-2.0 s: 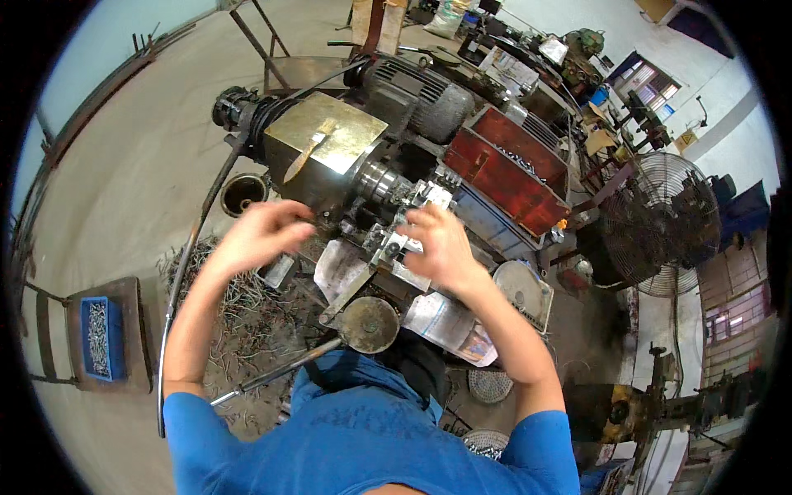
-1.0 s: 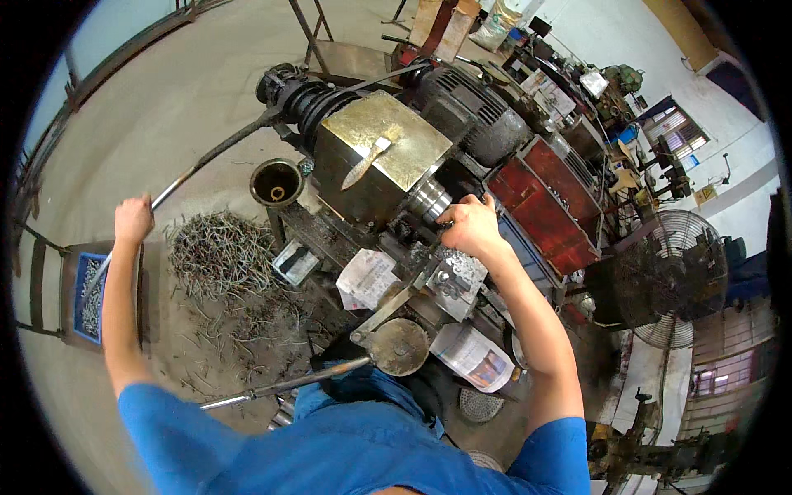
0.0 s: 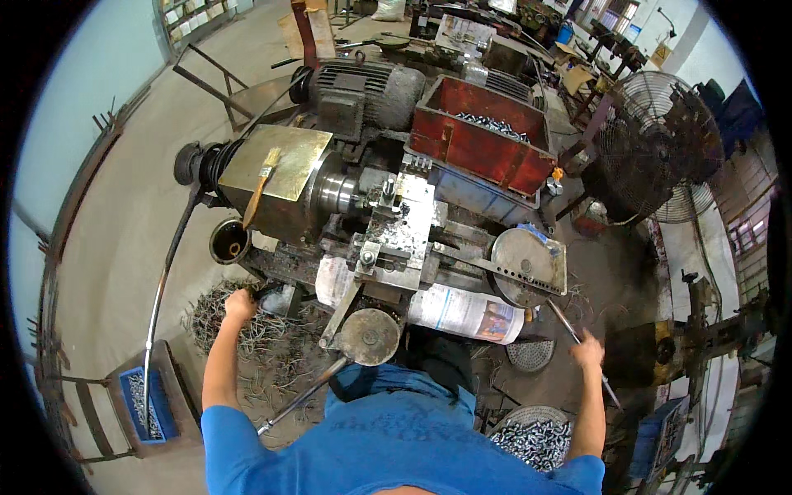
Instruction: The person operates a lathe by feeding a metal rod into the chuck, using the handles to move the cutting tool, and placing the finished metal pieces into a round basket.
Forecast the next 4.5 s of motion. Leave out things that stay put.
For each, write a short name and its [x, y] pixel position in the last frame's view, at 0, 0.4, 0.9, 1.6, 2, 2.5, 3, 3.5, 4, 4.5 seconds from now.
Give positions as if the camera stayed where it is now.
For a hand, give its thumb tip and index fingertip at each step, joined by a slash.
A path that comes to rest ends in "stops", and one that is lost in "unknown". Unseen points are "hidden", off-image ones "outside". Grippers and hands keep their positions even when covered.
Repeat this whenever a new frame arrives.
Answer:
long bent steel lever with dark upper half: [166, 270] [166, 270] [166, 270] [166, 270] [166, 270] [195, 283] [193, 284] [169, 280] [171, 253] [176, 273]
chrome feed lever on large disc: [584, 350] [538, 375] [517, 379] [582, 351] stops
short dark switch handle: [257, 295] [236, 327] [243, 313] [267, 294] hidden hidden hidden hidden hidden hidden
small shiny metal fitting: [360, 198] [360, 198] [360, 198] [360, 198] [360, 198] [356, 195] [483, 96] hidden hidden hidden
small shiny metal fitting: hidden hidden hidden hidden hidden hidden hidden hidden [532, 423] [541, 396]
left hand: [259, 304]/[250, 297] [236, 339]/[233, 336] [243, 323]/[240, 323] [280, 305]/[266, 309] [238, 283]/[231, 277] [207, 317]/[192, 321] [204, 299]/[202, 304] [183, 300]/[183, 304] [183, 284]/[183, 286] [185, 289]/[178, 283]
right hand: [577, 350]/[585, 330] [533, 403]/[541, 399] [504, 413]/[512, 408] [563, 341]/[573, 323] [432, 241]/[427, 213] [364, 219]/[366, 210] [490, 127]/[486, 92] [595, 302]/[598, 284] [526, 432]/[530, 431] [540, 403]/[545, 389]

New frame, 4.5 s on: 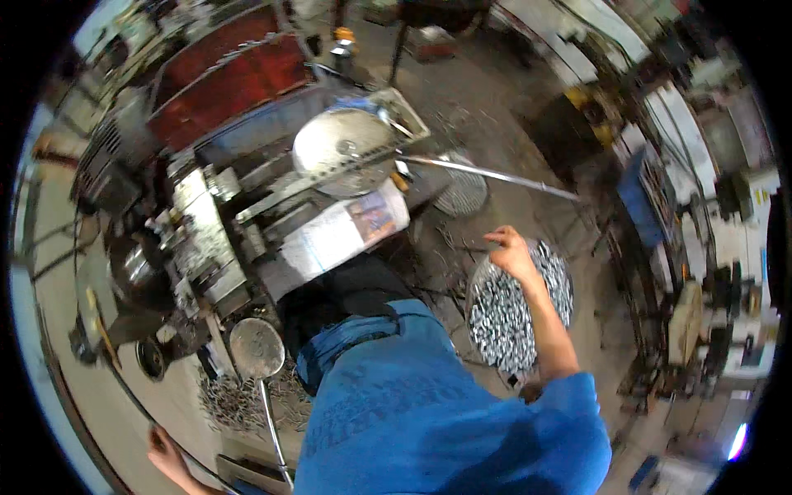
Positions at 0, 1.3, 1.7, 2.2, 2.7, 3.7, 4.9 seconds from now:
long bent steel lever with dark upper half: [148, 417] [152, 417] [167, 409] [147, 411] [156, 422] stops
chrome feed lever on large disc: [493, 174] [493, 174] [493, 174] [493, 174] [493, 174] [457, 238] [502, 162]
short dark switch handle: hidden hidden hidden hidden hidden [224, 403] [214, 356]
small shiny metal fitting: [491, 244] [159, 241] [166, 235] [167, 234] [164, 243] stops
left hand: [157, 425]/[152, 425] [149, 423]/[154, 426] [201, 438]/[201, 449] [178, 464]/[176, 464] [213, 378]/[204, 377] [232, 410]/[231, 410] [226, 361]/[214, 365]
right hand: [492, 257]/[487, 237] [180, 251]/[175, 244] [187, 246]/[181, 236] [182, 249]/[181, 237] [227, 227]/[206, 212] [468, 273]/[477, 260] [360, 178]/[347, 145]

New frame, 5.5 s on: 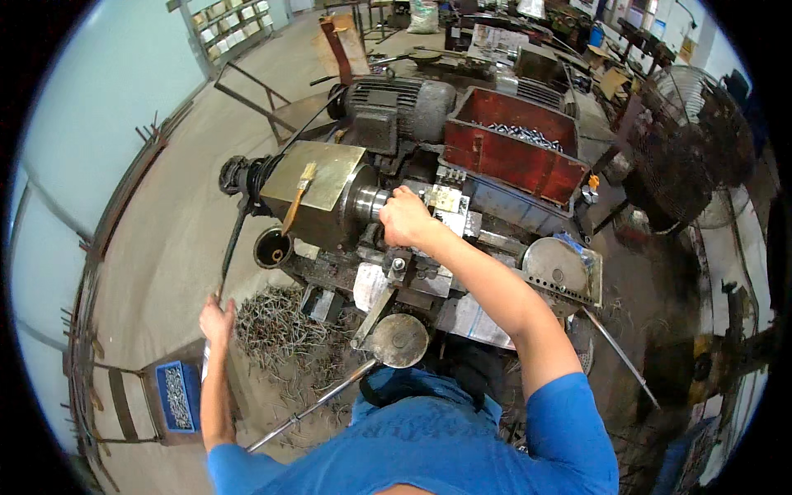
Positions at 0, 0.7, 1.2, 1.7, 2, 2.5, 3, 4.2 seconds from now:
long bent steel lever with dark upper half: [222, 285] [230, 282] [218, 243] [212, 250] [213, 246] [225, 230] hidden hidden
small shiny metal fitting: hidden hidden hidden hidden [556, 442] [562, 423] [535, 382] [352, 257]
left hand: [230, 302]/[215, 299] [240, 299]/[239, 299] [232, 279]/[231, 282] [225, 290]/[223, 292] [225, 286]/[225, 287] [226, 277]/[221, 263] [310, 292]/[314, 270] [423, 304]/[412, 309]
right hand: [396, 231]/[396, 224] [508, 217]/[501, 180] [591, 424]/[596, 419] [548, 460]/[553, 447] [549, 455]/[560, 443] [553, 434]/[569, 425] [541, 412]/[559, 398] [418, 350]/[427, 336]

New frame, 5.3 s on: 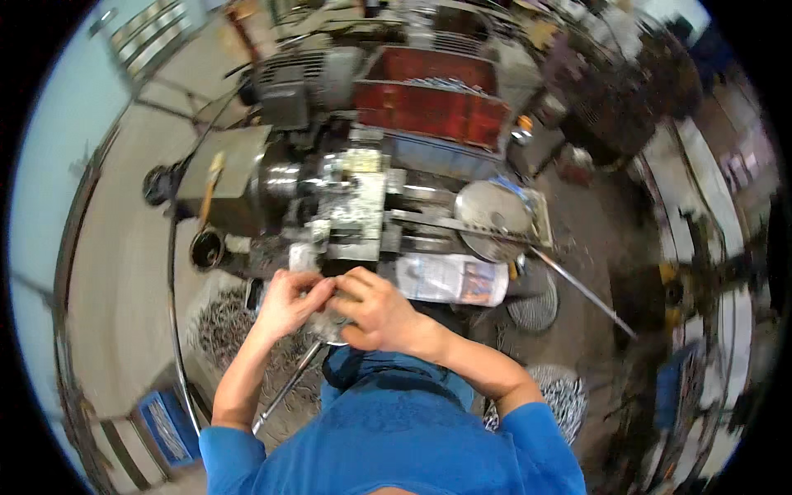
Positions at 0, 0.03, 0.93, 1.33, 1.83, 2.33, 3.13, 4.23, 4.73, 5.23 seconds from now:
long bent steel lever with dark upper half: [172, 303] [172, 303] [168, 311] [174, 317] [141, 302] [152, 302] [152, 302] [152, 302] [167, 308] [174, 307]
chrome feed lever on large disc: [585, 292] [585, 292] [585, 292] [585, 292] [585, 292] [586, 287] [519, 334] [586, 299] stops
short dark switch handle: hidden hidden hidden hidden hidden [246, 293] [232, 324] [245, 302] hidden hidden
small shiny metal fitting: [332, 288] [332, 289] [322, 177] [328, 179] [325, 178] [307, 186] [307, 186] [307, 186] [300, 185] [370, 94]
left hand: [329, 285]/[325, 294] [328, 283]/[324, 293] [191, 355]/[185, 363] [191, 356]/[182, 358] [144, 320]/[138, 314] [244, 308]/[241, 300] [233, 334]/[233, 333] [248, 314]/[238, 311] [185, 337]/[165, 338] [189, 321]/[187, 323]
right hand: [348, 330]/[328, 305] [349, 326]/[329, 303] [323, 202]/[322, 193] [321, 203]/[324, 192] [320, 203]/[313, 187] [545, 261]/[544, 238] [510, 363]/[521, 360] [400, 219]/[389, 192] [309, 209]/[307, 202] [368, 130]/[374, 109]

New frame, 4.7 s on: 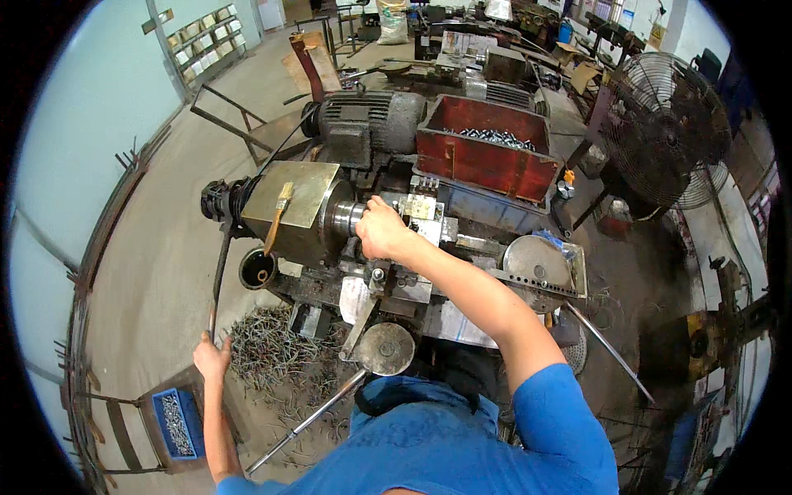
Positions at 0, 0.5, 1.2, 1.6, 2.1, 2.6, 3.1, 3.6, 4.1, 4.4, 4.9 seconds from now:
long bent steel lever with dark upper half: [214, 309] [222, 310] [209, 277] [213, 270] [215, 317] [215, 317] [215, 317] [220, 310] [189, 293] [200, 301] [200, 301]
small shiny metal fitting: [366, 220] [440, 144] hidden hidden hidden hidden hidden hidden hidden hidden hidden
small shiny metal fitting: hidden hidden hidden [559, 428] [491, 330] [406, 318] [386, 217] [385, 216] [379, 216] [373, 223] [373, 223]
left hand: [227, 340]/[206, 337] [234, 326]/[231, 328] [214, 309]/[213, 314] [215, 304]/[214, 309] [360, 314]/[352, 299] [398, 326]/[391, 330] [235, 309]/[224, 297] [234, 355]/[221, 354] [178, 331]/[174, 326] [294, 333]/[285, 326] [282, 329]/[279, 326]
right hand: [374, 245]/[372, 238] [439, 181]/[445, 161] [568, 435]/[573, 430] [545, 446]/[552, 433] [487, 377]/[489, 340] [421, 351]/[400, 329] [393, 242]/[387, 233] [393, 241]/[378, 229] [392, 243]/[377, 227] [473, 260]/[461, 232] [613, 363]/[619, 354]

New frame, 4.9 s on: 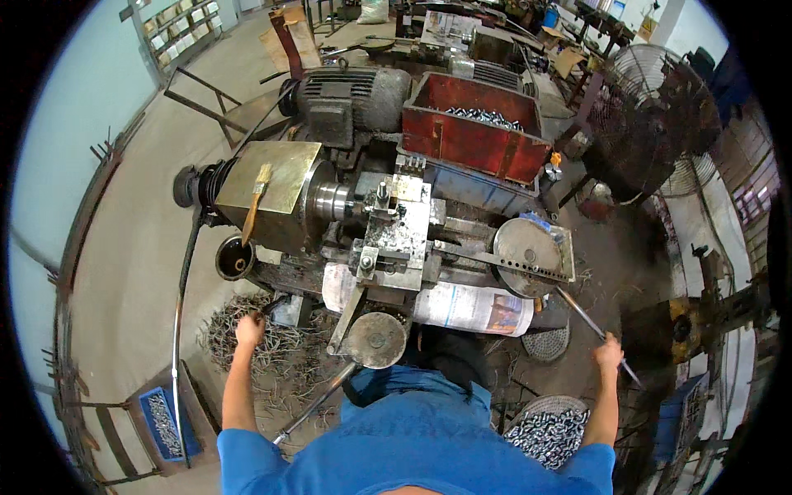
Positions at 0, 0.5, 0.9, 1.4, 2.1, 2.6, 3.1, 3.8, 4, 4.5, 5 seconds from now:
long bent steel lever with dark upper half: [181, 295] [181, 295] [181, 295] [181, 295] [181, 295] [197, 309] [197, 294] [187, 276] [189, 269] [187, 284] [202, 321]
chrome feed lever on large disc: [599, 332] [542, 368] [530, 369] [599, 334] stops
short dark switch handle: [269, 308] [266, 352] [262, 335] [279, 301] hidden hidden hidden hidden hidden hidden hidden
small shiny metal fitting: [355, 204] [355, 204] [355, 204] [355, 204] [360, 202] [347, 204] [507, 110] hidden hidden hidden hidden
small shiny metal fitting: hidden hidden hidden hidden hidden hidden hidden hidden hidden [559, 401] [422, 312]
left hand: [262, 319]/[259, 316] [269, 365]/[269, 365] [266, 344]/[265, 342] [285, 305]/[272, 307] [222, 292]/[216, 283] [208, 331]/[196, 335] [206, 314]/[205, 315] [194, 312]/[197, 311] [196, 307]/[198, 307] [195, 321]/[184, 310] [400, 304]/[414, 315]
right hand: [600, 347]/[605, 338] [534, 408]/[541, 406] [519, 411]/[524, 407] [593, 339]/[606, 326] [376, 232]/[370, 216] [359, 226]/[357, 220] [517, 149]/[515, 116] [542, 430]/[547, 420] [542, 425]/[546, 419] [547, 415]/[554, 401] [443, 354]/[422, 321]

